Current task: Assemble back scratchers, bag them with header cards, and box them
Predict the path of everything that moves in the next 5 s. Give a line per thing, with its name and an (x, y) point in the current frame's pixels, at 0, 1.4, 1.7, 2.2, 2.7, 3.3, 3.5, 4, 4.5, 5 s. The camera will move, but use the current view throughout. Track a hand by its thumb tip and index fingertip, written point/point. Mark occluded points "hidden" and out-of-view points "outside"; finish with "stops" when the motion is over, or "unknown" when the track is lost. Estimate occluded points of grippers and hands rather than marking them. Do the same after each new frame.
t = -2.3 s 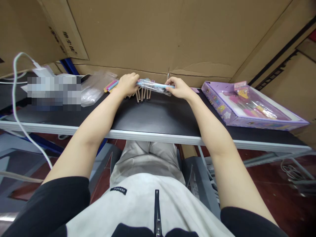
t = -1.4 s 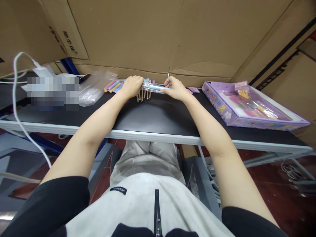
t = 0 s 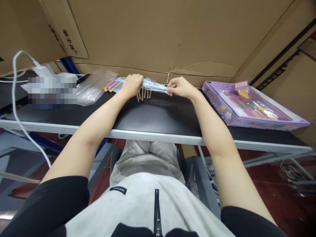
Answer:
blue-handled back scratcher: (152, 86) (170, 89) (171, 92) (168, 97) (160, 99) (165, 96) (165, 96) (161, 96) stops
long clear plastic bag: (153, 88) (173, 91) (173, 93) (171, 99) (158, 101) (165, 97) (164, 97) (160, 97) stops
left hand: (139, 85)/(143, 81) (151, 92)/(155, 88) (151, 93)/(153, 92) (151, 94)/(153, 94) (156, 96)/(156, 96) (155, 101)/(154, 101) (154, 101)/(154, 101) (150, 101)/(150, 102) stops
right hand: (162, 93)/(167, 90) (172, 91)/(173, 91) (175, 95)/(173, 88) (171, 101)/(168, 99) (158, 102)/(156, 101) (184, 87)/(180, 86) (199, 86)/(196, 84) (199, 95)/(197, 92) (195, 92)/(198, 90) (192, 90)/(196, 91)

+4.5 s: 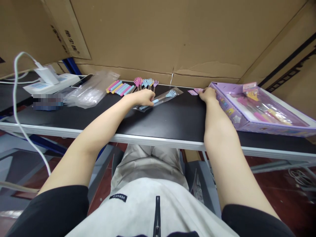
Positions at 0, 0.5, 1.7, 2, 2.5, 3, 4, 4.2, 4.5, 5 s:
small pink-purple header card: (202, 91) (200, 91) (200, 81) (176, 89) (172, 90) (178, 86) (184, 88) (186, 85) (186, 84) (185, 87)
right hand: (200, 93)/(202, 92) (197, 92)/(201, 92) (200, 83)/(198, 80) (173, 89)/(175, 88) (170, 90)/(172, 91) (176, 88)/(176, 88) (180, 87)/(181, 88) (182, 83)/(183, 86) (182, 83)/(183, 85) (184, 89)/(185, 83)

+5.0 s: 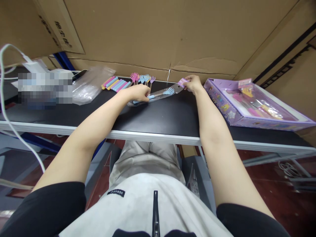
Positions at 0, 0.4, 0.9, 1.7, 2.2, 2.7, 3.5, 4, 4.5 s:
left hand: (146, 100)/(147, 99) (156, 97)/(159, 94) (182, 95)/(177, 84) (181, 94)/(177, 84) (181, 94)/(178, 84) (180, 93)/(177, 84) (180, 94)/(176, 84) stops
right hand: (181, 85)/(182, 79) (183, 87)/(182, 83) (182, 85)/(182, 80) (184, 82)/(183, 82) (180, 83)/(183, 82) (180, 79)/(181, 82) (179, 83)/(180, 82) stops

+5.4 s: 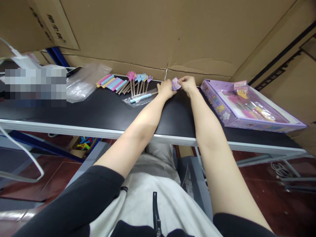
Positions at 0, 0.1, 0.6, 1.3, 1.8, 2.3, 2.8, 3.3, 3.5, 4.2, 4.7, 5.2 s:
blue-handled back scratcher: (154, 93) (154, 93) (154, 94) (159, 95) (150, 85) (135, 69) (138, 65) (138, 64) (134, 67) (136, 73) stops
long clear plastic bag: (153, 95) (153, 95) (153, 96) (157, 95) (149, 85) (136, 68) (139, 62) (139, 62) (135, 65) (138, 71) stops
small pink-purple header card: (176, 84) (176, 84) (176, 84) (181, 82) (154, 68) (106, 43) (105, 59) (104, 55) (102, 56) (108, 63) stops
right hand: (177, 83)/(177, 82) (177, 83)/(178, 82) (177, 83)/(179, 83) (178, 83)/(180, 82) (182, 68)/(182, 69) (140, 82)/(149, 81) (163, 65)/(164, 68) (162, 65)/(163, 68) (156, 72)/(159, 74) (159, 80)/(160, 80) (156, 78)/(160, 79) (156, 78)/(160, 79)

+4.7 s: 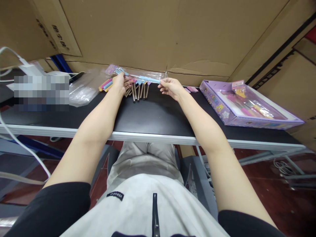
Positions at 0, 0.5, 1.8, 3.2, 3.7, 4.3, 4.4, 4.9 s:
blue-handled back scratcher: (137, 77) (137, 76) (145, 84) (247, 102) (244, 106) (242, 105) stops
long clear plastic bag: (138, 75) (138, 75) (145, 82) (246, 101) (243, 104) stops
small pink-purple header card: (111, 69) (111, 69) (121, 62) (228, 90) (229, 89) stops
left hand: (126, 65)/(126, 73) (125, 73)/(126, 74) (138, 74)/(133, 73) (143, 80)/(141, 79) (144, 79)/(142, 77) (140, 92)/(141, 90) (143, 93)/(143, 90) (145, 92)/(144, 90)
right hand: (156, 80)/(160, 81) (156, 80)/(160, 81) (153, 87)/(155, 79) (249, 92)/(252, 98) (238, 94)/(245, 101) (203, 81)/(209, 80) (183, 83)/(188, 79) (160, 95)/(158, 93)

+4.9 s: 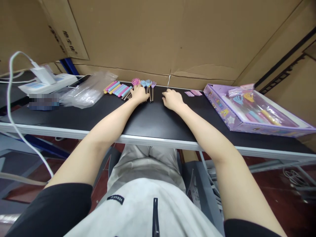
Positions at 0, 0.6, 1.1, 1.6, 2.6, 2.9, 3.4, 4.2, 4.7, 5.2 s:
metal scratcher rod with blue claw: hidden (149, 89) (169, 87) (167, 90) (168, 90) (174, 89) (174, 88) stops
light blue handle grip: hidden hidden hidden hidden (143, 81) (145, 88) (144, 85) stops
left hand: (148, 95)/(147, 93) (147, 86)/(146, 90) (159, 92)/(160, 93) (133, 87)/(125, 83) (141, 85)/(139, 82) (142, 90)/(144, 87) (145, 88)/(144, 85) (145, 89)/(144, 86) (144, 86)/(145, 84) (143, 86)/(144, 83)
right hand: (163, 98)/(161, 96) (148, 101)/(146, 93) (168, 89)/(162, 87) (168, 89)/(163, 89) (170, 91)/(167, 92) (175, 90)/(171, 88) (176, 90)/(171, 89) (175, 91)/(170, 87) (175, 89)/(170, 87) (172, 90)/(171, 87)

